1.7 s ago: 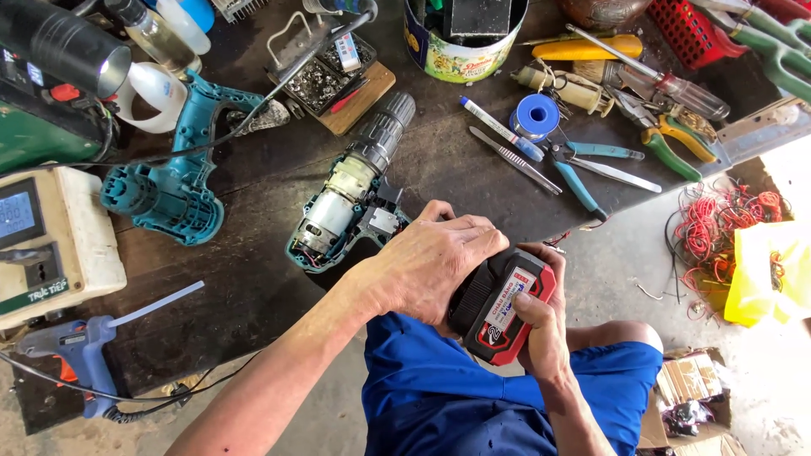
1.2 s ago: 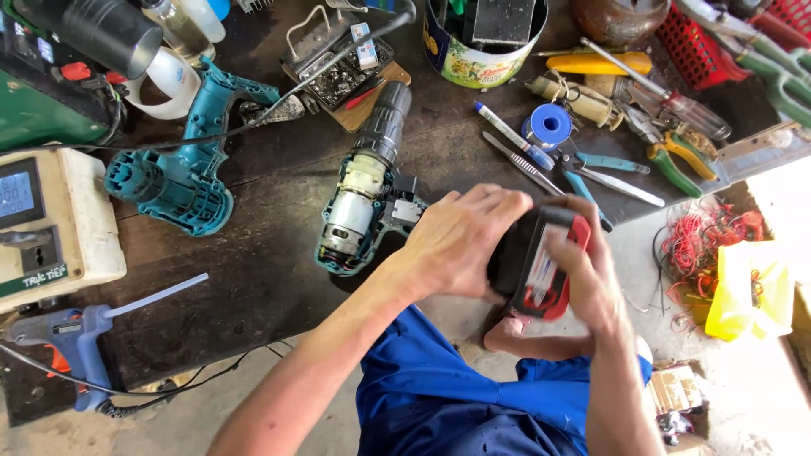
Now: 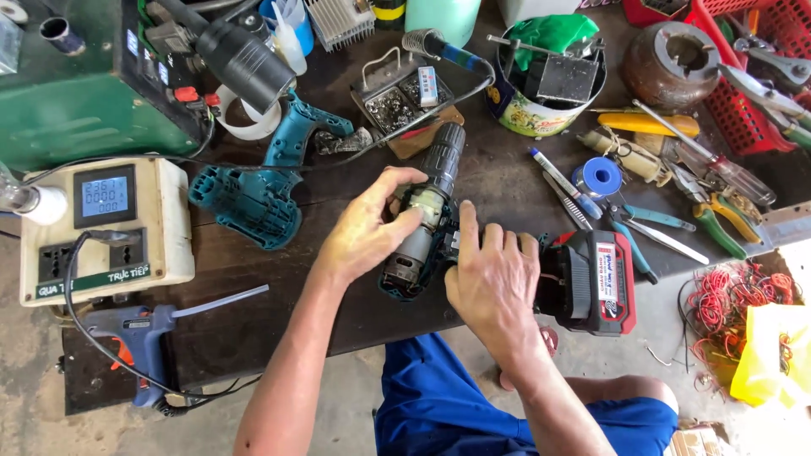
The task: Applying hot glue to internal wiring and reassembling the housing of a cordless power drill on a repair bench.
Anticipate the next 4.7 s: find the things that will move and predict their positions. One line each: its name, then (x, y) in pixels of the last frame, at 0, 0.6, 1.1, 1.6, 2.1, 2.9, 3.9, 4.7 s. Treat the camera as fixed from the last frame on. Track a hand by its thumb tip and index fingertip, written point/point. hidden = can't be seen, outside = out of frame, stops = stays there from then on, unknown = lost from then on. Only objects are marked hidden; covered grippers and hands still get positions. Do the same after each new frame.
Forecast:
opened teal cordless drill: (433, 228) (427, 262) (427, 259) stops
left hand: (427, 215)/(428, 175) (418, 251)/(423, 229) (415, 249)/(419, 226) (415, 246)/(418, 222) (416, 249)/(419, 225) (416, 249)/(418, 225) (423, 248)/(417, 223) (422, 247)/(417, 220)
right hand: (462, 272)/(472, 207) (480, 287)/(464, 218) (450, 256)/(449, 224) (451, 296)/(454, 223) (467, 278)/(459, 221) (465, 279)/(459, 224) (470, 282)/(454, 232) (470, 283)/(455, 223)

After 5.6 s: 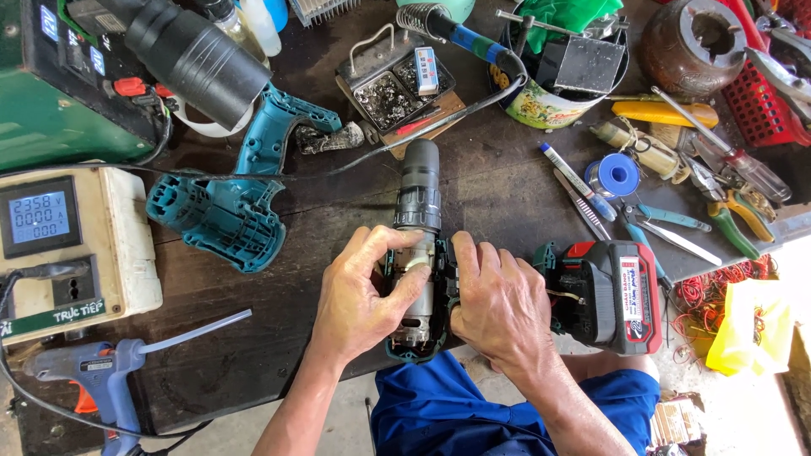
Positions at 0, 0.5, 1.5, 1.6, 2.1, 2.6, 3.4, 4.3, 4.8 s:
left hand: (429, 269)/(422, 237) (430, 269)/(422, 237) (407, 316)/(382, 283) (407, 318)/(383, 286) (378, 276)/(377, 245) (381, 284)/(382, 266) (382, 280)/(384, 272) (378, 287)/(385, 283) (428, 289)/(379, 288)
right hand: (479, 297)/(460, 235) (481, 297)/(462, 238) (468, 292)/(460, 234) (474, 296)/(456, 236) (475, 312)/(424, 254) (477, 311)/(427, 257) (474, 312)/(425, 255) (472, 310)/(442, 238) (463, 298)/(464, 236)

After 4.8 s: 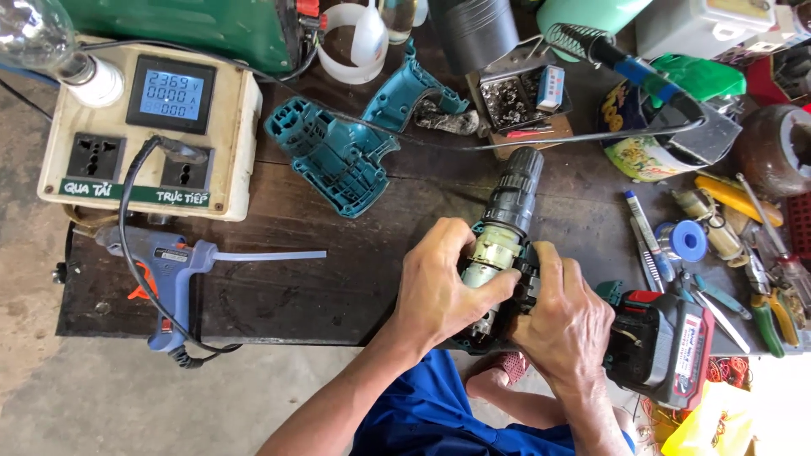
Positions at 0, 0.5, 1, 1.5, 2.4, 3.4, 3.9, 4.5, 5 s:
left hand: (514, 277)/(467, 262) (509, 275)/(467, 261) (508, 277)/(468, 259) (509, 275)/(466, 260) (511, 249)/(482, 206) (563, 146)/(566, 151) (544, 117)/(559, 153) (541, 122)/(557, 152) (532, 120)/(553, 138)
right hand: (521, 299)/(544, 242) (518, 303)/(542, 245) (524, 306)/(541, 243) (513, 300)/(540, 243) (533, 317)/(542, 246) (533, 309)/(542, 245) stops

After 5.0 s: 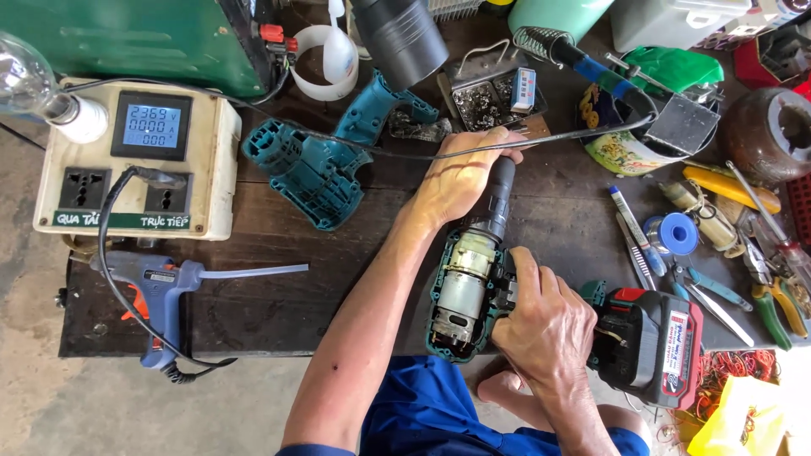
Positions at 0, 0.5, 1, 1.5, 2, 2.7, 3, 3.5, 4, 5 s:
left hand: (503, 128)/(529, 144) (501, 133)/(529, 145) (460, 235)/(477, 201) (442, 273)/(463, 236) (439, 274)/(448, 259) (446, 271)/(449, 268) (444, 268)/(447, 261) (443, 270)/(443, 268) (448, 274)/(447, 274) (447, 275)/(435, 273)
right hand: (523, 316)/(522, 251) (522, 319)/(522, 253) (528, 316)/(528, 241) (523, 314)/(528, 245) (521, 310)/(524, 249) (524, 313)/(522, 249) (525, 315)/(523, 247) (522, 307)/(524, 247) (519, 307)/(521, 245) (515, 315)/(501, 241)

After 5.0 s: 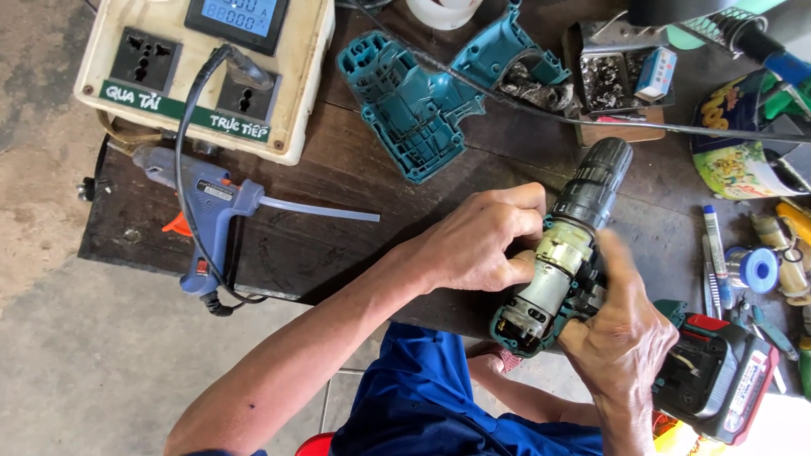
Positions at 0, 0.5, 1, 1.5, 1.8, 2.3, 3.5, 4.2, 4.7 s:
left hand: (534, 259)/(521, 254) (526, 254)/(522, 252) (531, 249)/(526, 252) (529, 250)/(527, 252) (526, 249)/(523, 248) (524, 248)/(522, 246) (524, 239)/(530, 239) (530, 247)/(533, 247) (529, 249)/(530, 251)
right hand: (581, 315)/(595, 235) (579, 309)/(610, 252) (582, 310)/(607, 256) (582, 314)/(617, 247) (576, 309)/(609, 246) stops

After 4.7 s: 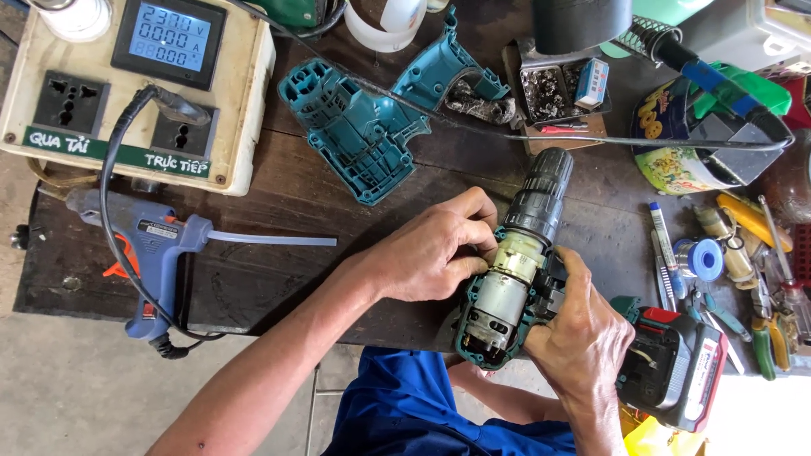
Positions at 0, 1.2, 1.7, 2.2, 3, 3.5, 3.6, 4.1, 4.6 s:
left hand: (489, 261)/(490, 264) (466, 271)/(483, 266) (484, 271)/(485, 262) (486, 264)/(485, 260) (483, 259)/(481, 257) (483, 259)/(481, 256) (483, 261)/(482, 259) (481, 258)/(480, 253) (479, 267)/(549, 224)

